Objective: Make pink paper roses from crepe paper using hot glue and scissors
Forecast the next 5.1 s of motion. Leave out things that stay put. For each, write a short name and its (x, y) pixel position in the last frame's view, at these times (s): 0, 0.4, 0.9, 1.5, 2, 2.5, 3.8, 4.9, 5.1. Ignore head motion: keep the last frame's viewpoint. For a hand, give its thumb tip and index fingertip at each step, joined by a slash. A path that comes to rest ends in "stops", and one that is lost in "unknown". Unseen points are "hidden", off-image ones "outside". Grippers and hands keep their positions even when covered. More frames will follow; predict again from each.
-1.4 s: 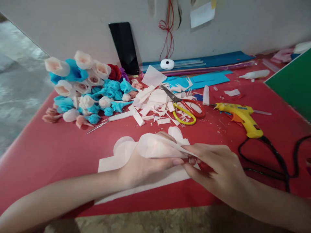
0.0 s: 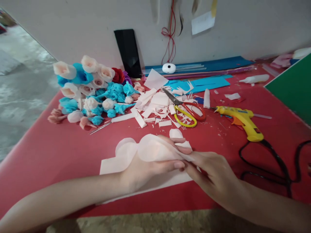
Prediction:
pink crepe paper rosebud on wire stem: (161, 150) (162, 146) (161, 152) (166, 149) (167, 142) (175, 156) (166, 132) (165, 130) (164, 130)
yellow hot glue gun: (242, 118) (242, 118) (242, 118) (242, 118) (242, 118) (242, 118) (242, 118) (253, 104) (252, 102)
left hand: (187, 163)/(188, 157) (181, 160)/(186, 149) (185, 166)/(183, 154) (184, 155)/(179, 148) (179, 146)/(177, 143) (182, 159)/(184, 157) (170, 133)/(171, 133) (169, 131)/(172, 128) (168, 130)/(170, 127)
right hand: (184, 161)/(177, 165) (182, 160)/(185, 182) (182, 164)/(176, 168) (180, 160)/(185, 171) (183, 153)/(190, 162) (183, 159)/(174, 160) (176, 161)/(170, 160) (247, 120)/(251, 114) (245, 122)/(250, 116)

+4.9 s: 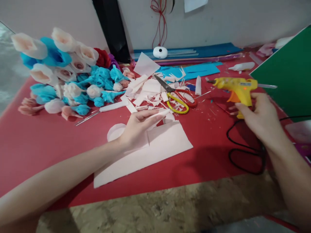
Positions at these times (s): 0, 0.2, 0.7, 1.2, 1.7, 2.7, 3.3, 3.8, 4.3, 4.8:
pink crepe paper rosebud on wire stem: (158, 115) (157, 116) (158, 119) (164, 130) (164, 132) (161, 123) (165, 127) stops
yellow hot glue gun: (240, 88) (240, 84) (215, 103) (209, 104) stops
left hand: (162, 116)/(165, 113) (162, 116)/(163, 113) (165, 121)/(164, 117) (171, 135)/(175, 127) (171, 137)/(174, 128) (167, 124)/(165, 120) (172, 129)/(170, 126) (171, 129)/(168, 128) (171, 132)/(170, 126) (171, 134)/(172, 127)
right hand: (234, 105)/(238, 98) (232, 105)/(237, 99) (216, 115)/(218, 112) (180, 138)/(180, 126) (194, 120)/(192, 127) (242, 71)/(242, 82) (184, 126)/(184, 125) (194, 118)/(195, 118) (187, 126)/(188, 127) (188, 126)/(188, 128)

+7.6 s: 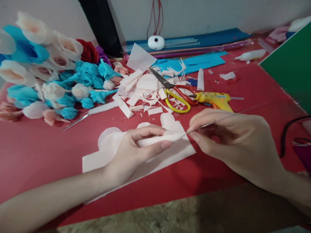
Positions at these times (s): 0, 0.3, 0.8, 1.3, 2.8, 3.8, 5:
pink crepe paper rosebud on wire stem: (161, 138) (161, 139) (164, 138) (166, 142) (165, 139) (155, 127) (150, 119)
left hand: (169, 141)/(167, 136) (169, 139)/(166, 135) (170, 141)/(169, 136) (174, 145)/(174, 139) (171, 142)/(172, 137) (163, 128)/(163, 122) (156, 119)/(156, 113)
right hand: (191, 135)/(193, 139) (205, 111)/(204, 112) (180, 143)/(176, 131) (181, 141)/(179, 137) (178, 139)/(177, 135) (191, 118)/(191, 109) (205, 95)/(207, 106)

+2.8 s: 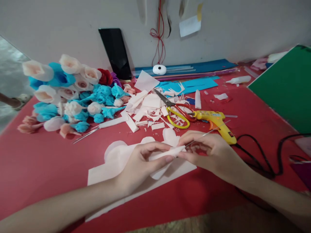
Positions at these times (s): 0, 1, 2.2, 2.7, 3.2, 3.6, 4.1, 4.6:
pink crepe paper rosebud on wire stem: (168, 153) (159, 142) (154, 135) (152, 133) (153, 134) (157, 138) (158, 142) (159, 142)
left hand: (173, 156)/(174, 151) (166, 143)/(165, 138) (160, 135)/(160, 130) (158, 131)/(157, 126) (160, 134)/(158, 128) (164, 139)/(162, 134) (165, 141)/(163, 137) (164, 144)/(163, 139)
right hand: (179, 153)/(178, 150) (189, 135)/(189, 128) (201, 116)/(203, 125) unknown

